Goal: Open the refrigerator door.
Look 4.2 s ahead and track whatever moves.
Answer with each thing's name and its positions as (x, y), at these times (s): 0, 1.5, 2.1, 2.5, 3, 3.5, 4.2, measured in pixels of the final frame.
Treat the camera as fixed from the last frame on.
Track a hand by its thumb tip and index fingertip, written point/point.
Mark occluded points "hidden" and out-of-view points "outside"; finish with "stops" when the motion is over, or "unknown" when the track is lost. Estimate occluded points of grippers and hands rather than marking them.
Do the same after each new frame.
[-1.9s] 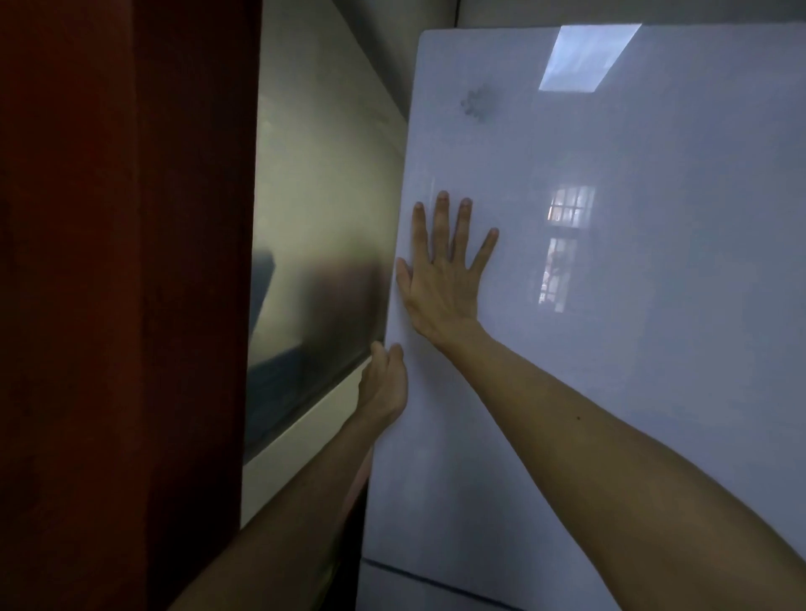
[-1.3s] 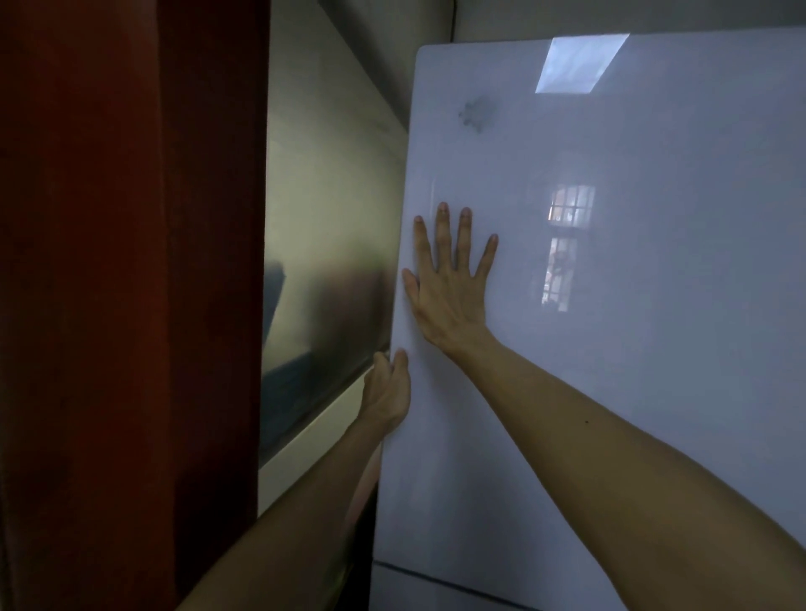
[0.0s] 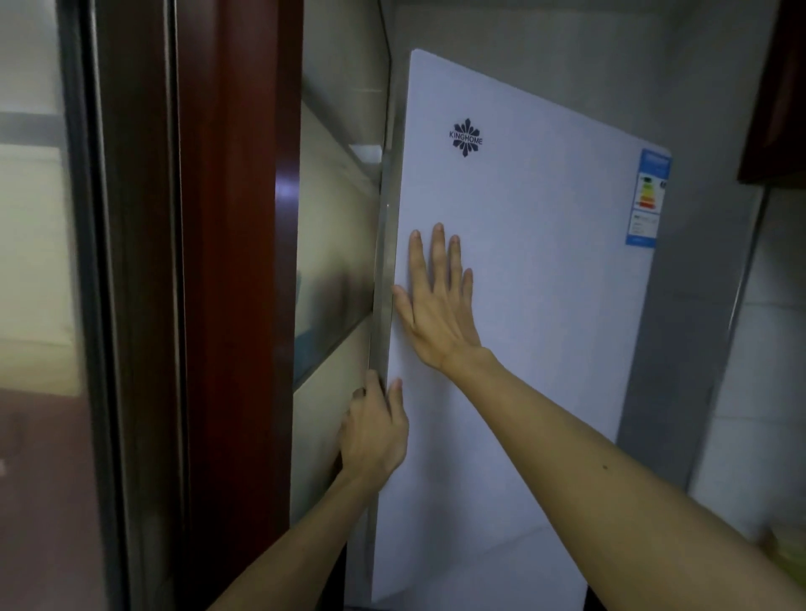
white upper refrigerator door: (519, 346) (739, 390) (766, 386) (770, 382) (754, 384) (748, 374) (745, 373)
left hand: (396, 378)/(383, 382) outside outside outside outside outside outside
right hand: (396, 284)/(422, 232) outside outside outside outside outside outside

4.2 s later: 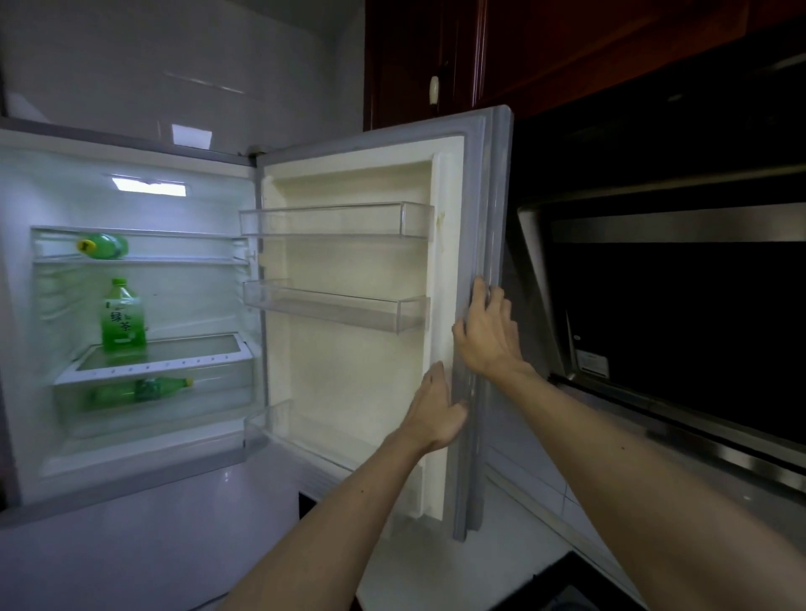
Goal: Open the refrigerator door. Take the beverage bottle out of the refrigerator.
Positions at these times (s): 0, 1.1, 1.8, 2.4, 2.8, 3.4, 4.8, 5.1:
white upper refrigerator door: (365, 317) (382, 311) stops
left hand: (462, 402)/(440, 368) (55, 461)/(33, 471) outside (22, 399)/(10, 394) (80, 370)/(70, 363) (99, 352)/(88, 342) (96, 326)/(113, 332) (98, 325)/(113, 330)
right hand: (461, 319)/(480, 276) (181, 414)/(198, 389) (112, 401)/(137, 380) (124, 357)/(136, 342) (155, 332)/(156, 313) (157, 330)/(163, 310) (112, 311)/(127, 286) (110, 301)/(129, 281)

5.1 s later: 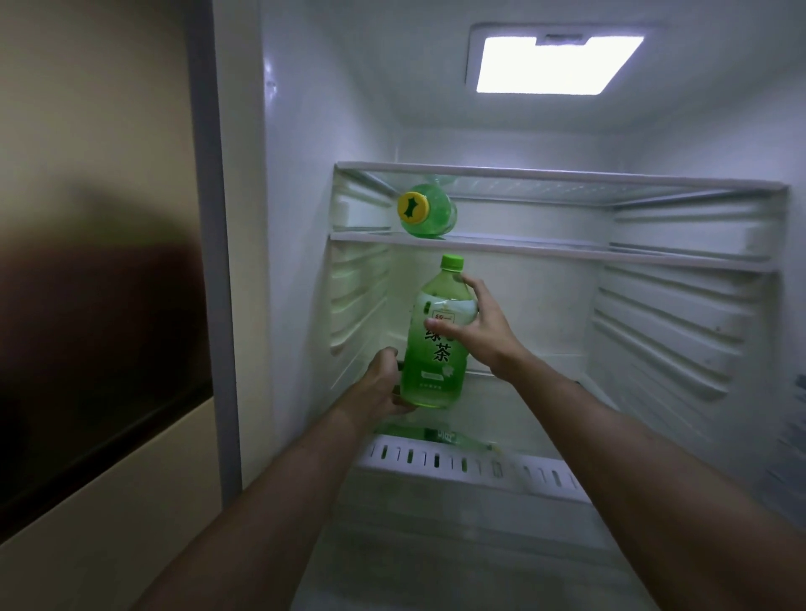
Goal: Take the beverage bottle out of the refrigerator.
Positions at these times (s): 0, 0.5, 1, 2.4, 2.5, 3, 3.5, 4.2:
large green tea bottle: (440, 338) (448, 355) (451, 375) hidden hidden hidden hidden hidden
left hand: (396, 355)/(416, 371) (400, 371)/(424, 384) (386, 392)/(422, 416) unknown
right hand: (424, 324)/(450, 281) (433, 341)/(461, 291) (432, 358)/(468, 291) unknown

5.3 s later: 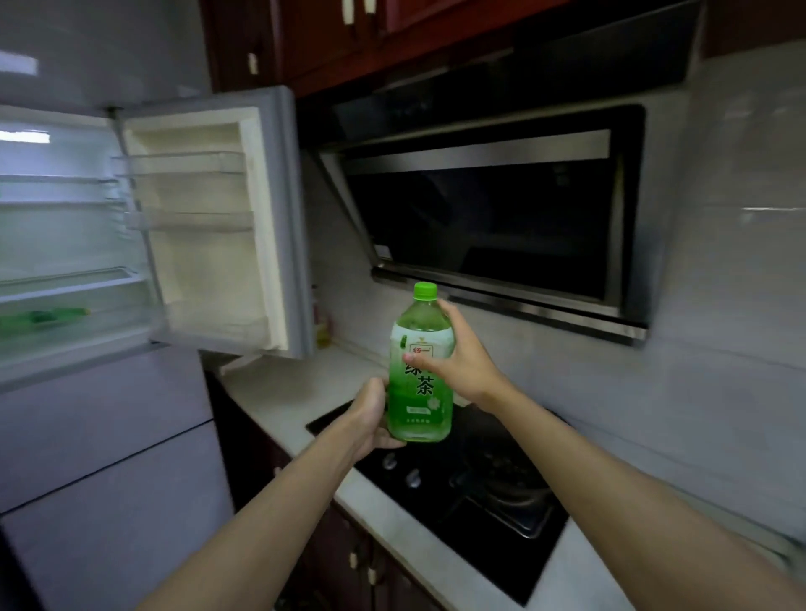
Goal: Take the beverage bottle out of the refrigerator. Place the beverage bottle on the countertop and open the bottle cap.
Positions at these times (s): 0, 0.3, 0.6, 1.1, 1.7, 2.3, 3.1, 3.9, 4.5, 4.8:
large green tea bottle: (421, 370) (548, 390) (697, 428) outside (733, 579) (682, 581) outside outside outside outside
green bottle cap: (426, 291) (561, 310) (720, 341) outside (763, 504) (704, 526) (693, 577) (699, 591) (694, 582) (694, 587)
left hand: (392, 386)/(417, 400) (511, 406)/(542, 418) (647, 434)/(685, 456) (773, 524)/outside (673, 563)/(709, 588) (639, 576)/(662, 594) (632, 609)/outside outside stops
right hand: (405, 362)/(423, 307) (532, 382)/(554, 328) (679, 416)/(708, 361) outside (709, 562)/(753, 512) (660, 566)/(703, 538) outside/(697, 586) (683, 592)/(712, 581) (675, 557)/(709, 606) (676, 569)/(697, 581)

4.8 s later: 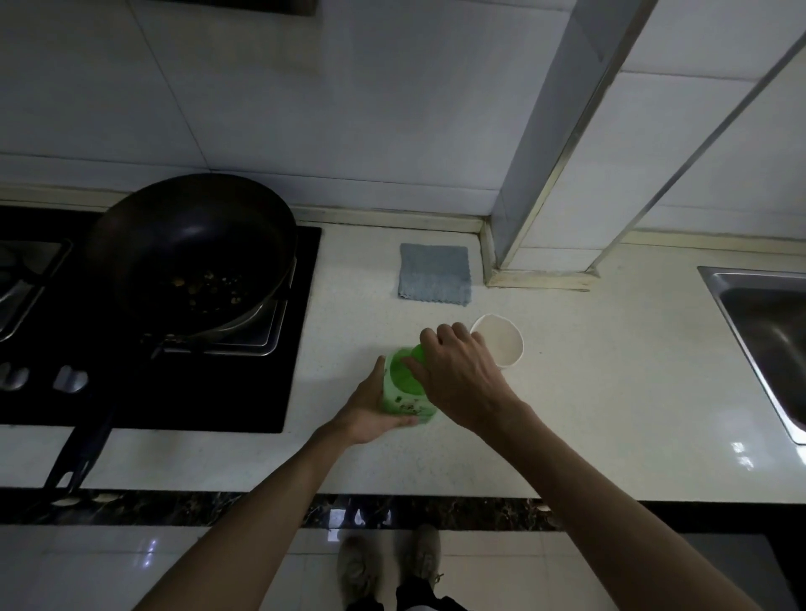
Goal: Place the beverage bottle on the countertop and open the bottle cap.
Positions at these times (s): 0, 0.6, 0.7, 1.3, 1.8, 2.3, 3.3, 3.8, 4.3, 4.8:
green bottle cap: (419, 355) (422, 356) (420, 356) (422, 356) (423, 356) (423, 357) (428, 354) (501, 400) (516, 419) (511, 414)
left hand: (424, 421)/(405, 364) (426, 422)/(407, 367) (426, 422)/(406, 366) (426, 422)/(405, 366) (428, 423)/(405, 362) (426, 422)/(405, 367) (426, 421)/(406, 366) (426, 426)/(405, 365) (424, 427)/(402, 373) (425, 427)/(406, 383)
right hand: (401, 352)/(422, 341) (396, 348)/(413, 329) (398, 353)/(407, 330) (401, 352)/(419, 341) (378, 349)/(408, 287) (405, 360)/(413, 333) (416, 356)/(410, 326) (484, 409)/(502, 407) (499, 429)/(507, 410) (497, 420)/(506, 398)

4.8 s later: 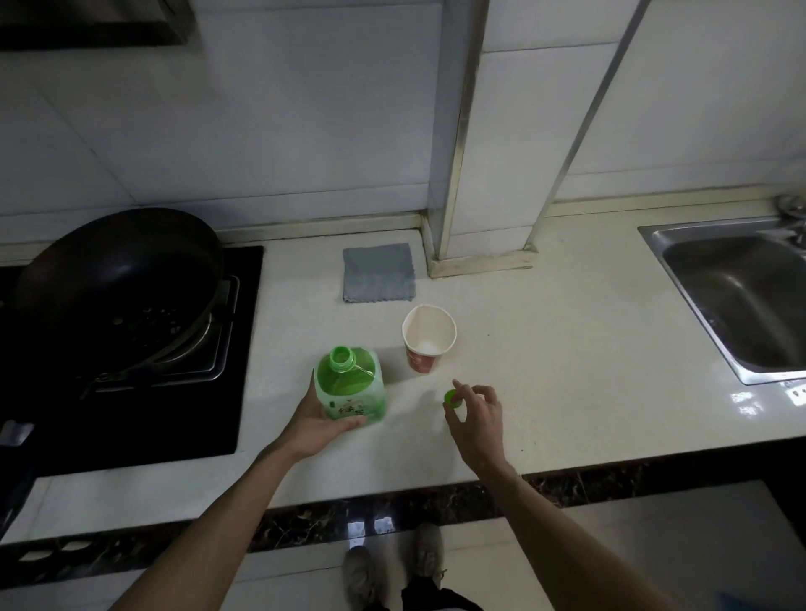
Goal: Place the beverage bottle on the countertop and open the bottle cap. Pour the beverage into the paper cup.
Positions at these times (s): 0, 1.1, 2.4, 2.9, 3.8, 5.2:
large green tea bottle: (349, 385) (352, 385) (344, 333) (349, 339) (345, 336) (335, 322)
left hand: (367, 425)/(350, 384) (367, 426)/(345, 374) (345, 385)/(325, 321) (333, 380)/(325, 319) (325, 367)/(318, 307) (317, 346)/(323, 284)
right hand: (445, 407)/(452, 384) (360, 422)/(380, 369) (351, 353)/(368, 305) (354, 353)/(381, 316) (349, 340)/(368, 318) (352, 326)/(362, 306)

